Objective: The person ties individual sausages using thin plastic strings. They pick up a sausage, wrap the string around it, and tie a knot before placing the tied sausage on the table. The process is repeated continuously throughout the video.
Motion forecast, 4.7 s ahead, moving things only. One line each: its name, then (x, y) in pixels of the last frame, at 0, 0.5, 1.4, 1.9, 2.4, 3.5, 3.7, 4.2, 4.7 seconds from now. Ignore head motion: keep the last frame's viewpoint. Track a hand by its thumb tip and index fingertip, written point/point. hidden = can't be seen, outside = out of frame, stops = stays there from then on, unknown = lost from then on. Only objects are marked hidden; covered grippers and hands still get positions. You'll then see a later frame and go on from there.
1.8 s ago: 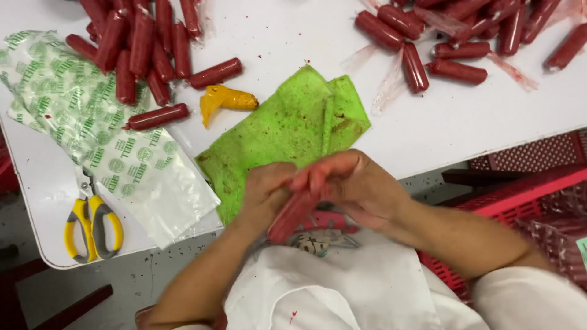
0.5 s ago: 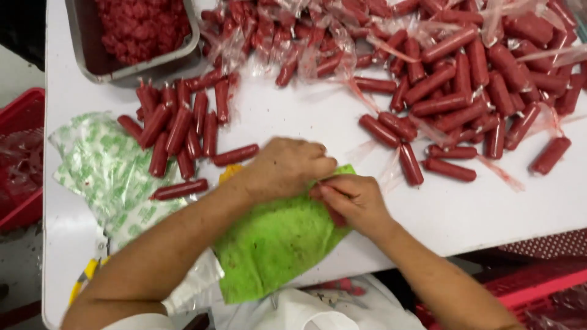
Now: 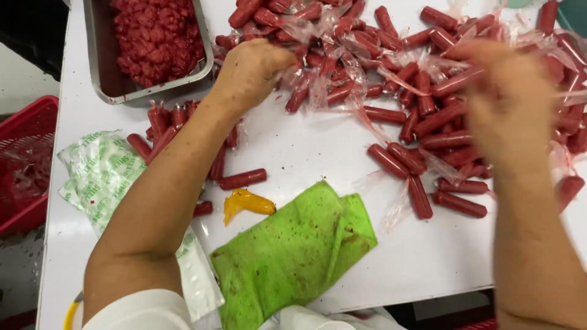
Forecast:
red sausage in clear casing: hidden (318, 237) (304, 266) outside (290, 239) (330, 255) (352, 242) hidden hidden
red sausage in clear casing: hidden hidden hidden hidden hidden hidden hidden (322, 108) (327, 266)
left hand: (287, 62)/(292, 69) (319, 168)/(332, 178) (286, 311)/(298, 317) (298, 321)/(301, 317) (296, 265)/(299, 260) (328, 255)/(336, 252) (308, 176)/(315, 176) (343, 67)/(353, 70) (308, 275)/(318, 270)
right hand: (480, 81)/(455, 50) (323, 209)/(319, 219) (286, 318)/(285, 310) outside (300, 260)/(298, 261) (317, 253)/(320, 227) (338, 221)/(334, 221) (392, 94)/(375, 69) (339, 255)/(336, 269)

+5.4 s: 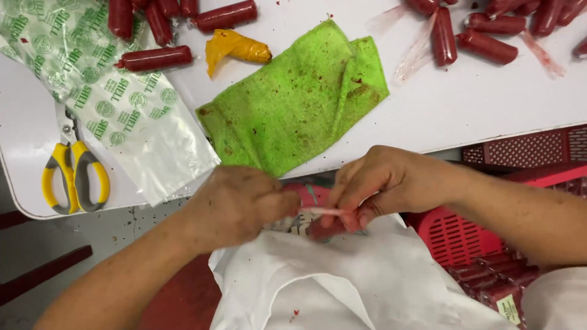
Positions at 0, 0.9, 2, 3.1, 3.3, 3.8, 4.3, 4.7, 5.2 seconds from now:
red sausage in clear casing: (328, 226) (318, 108) hidden hidden hidden hidden hidden hidden hidden
red sausage in clear casing: hidden hidden hidden (348, 195) (300, 162) (314, 111) (333, 97) (342, 90) outside
left hand: (296, 205)/(293, 203) (327, 125)/(307, 109) outside (305, 184)/(303, 177) (317, 146)/(326, 150) (314, 118)/(299, 106) (326, 118)/(301, 86) (330, 80)/(339, 87) unknown
right hand: (347, 219)/(341, 225) (326, 118)/(313, 111) outside (346, 193)/(334, 197) (335, 139)/(335, 145) (323, 123)/(315, 128) (304, 98)/(311, 82) (321, 93)/(310, 79) outside

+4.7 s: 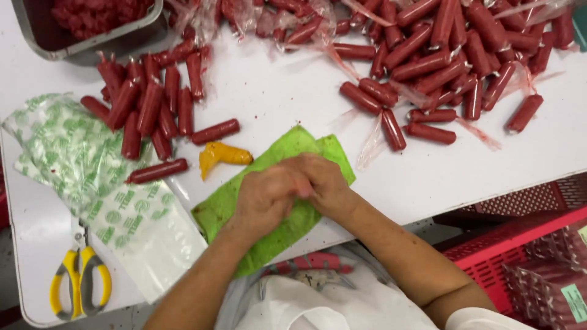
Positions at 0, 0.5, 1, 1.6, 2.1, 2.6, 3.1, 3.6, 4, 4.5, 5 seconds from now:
red sausage in clear casing: (307, 188) outside hidden hidden hidden hidden hidden hidden hidden hidden hidden
red sausage in clear casing: hidden hidden (304, 144) (315, 226) (290, 281) (295, 208) (319, 188) (368, 137) hidden hidden hidden
red sausage in clear casing: hidden hidden hidden hidden hidden hidden hidden hidden hidden (299, 151) (302, 207)
right hand: (291, 190)/(284, 174) outside (322, 107)/(308, 125) (307, 235)/(301, 232) (312, 273)/(311, 275) (308, 203)/(304, 204) (302, 188)/(307, 175) (354, 110)/(354, 109) outside (304, 131)/(297, 127) (290, 247)/(288, 242)

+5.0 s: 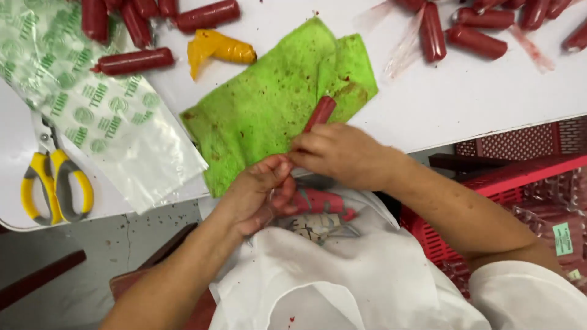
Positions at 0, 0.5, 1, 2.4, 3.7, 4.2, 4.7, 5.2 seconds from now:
red sausage in clear casing: (318, 116) (317, 155) (285, 123) (331, 103) outside stops
red sausage in clear casing: hidden hidden hidden hidden (358, 13) (342, 112) (320, 204) (326, 102)
left hand: (294, 172)/(303, 169) (305, 155)/(298, 162) (317, 143)/(322, 162) (327, 135)/(302, 104) (352, 38)/outside (261, 166)/(271, 148) (305, 175)/(312, 180) (325, 97)/(308, 85)
right hand: (299, 165)/(296, 159) (313, 173)/(311, 176) (320, 119)/(326, 114) (308, 107)/(317, 89) outside (320, 128)/(323, 124) (349, 186)/(342, 195) (329, 100)/(324, 103)

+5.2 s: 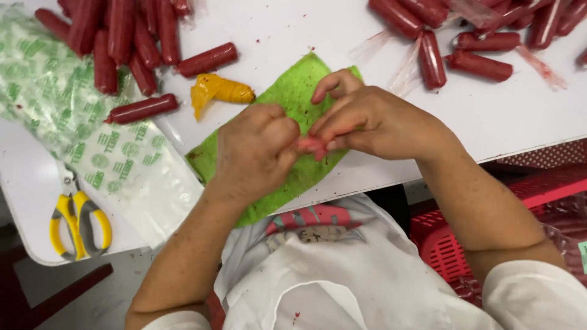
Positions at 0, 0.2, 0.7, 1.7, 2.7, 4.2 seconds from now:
red sausage in clear casing: (316, 147) (317, 124) (352, 114) hidden hidden hidden
red sausage in clear casing: hidden hidden hidden (318, 104) (299, 224) hidden
left hand: (314, 145)/(298, 130) (333, 146)/(306, 125) (352, 102)/(358, 96) (316, 20)/(344, 23) (316, 207)/(319, 214) outside
right hand: (320, 144)/(315, 148) (326, 137)/(313, 137) (330, 101)/(331, 99) (309, 44)/(307, 77) (337, 205)/(338, 209) outside

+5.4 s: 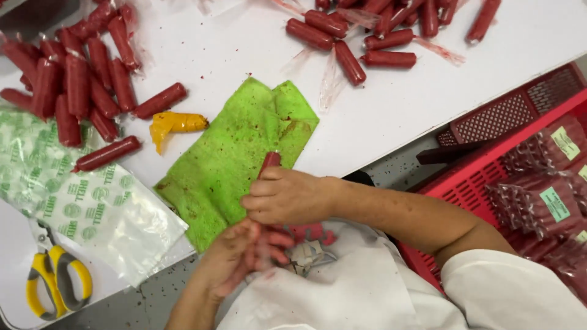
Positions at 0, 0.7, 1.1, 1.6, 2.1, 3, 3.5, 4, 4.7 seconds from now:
red sausage in clear casing: (270, 169) (268, 173) (247, 155) (254, 133) (272, 99) hidden hidden hidden hidden
red sausage in clear casing: hidden hidden hidden hidden hidden (258, 50) (253, 114) (257, 174) (264, 213)
left hand: (236, 219)/(263, 224) (259, 212)/(261, 220) (271, 153)/(281, 155) (272, 152)/(250, 130) (274, 94)/(279, 89) outside (257, 113)/(218, 58) (227, 189)/(240, 184) (270, 197)/(279, 192)
right hand: (254, 217)/(260, 209) (280, 195)/(272, 207) (269, 126)/(270, 125) (262, 139)/(254, 142) (269, 103)/(274, 95) outside (252, 63)/(252, 71) (261, 166)/(263, 162) (286, 186)/(289, 188)

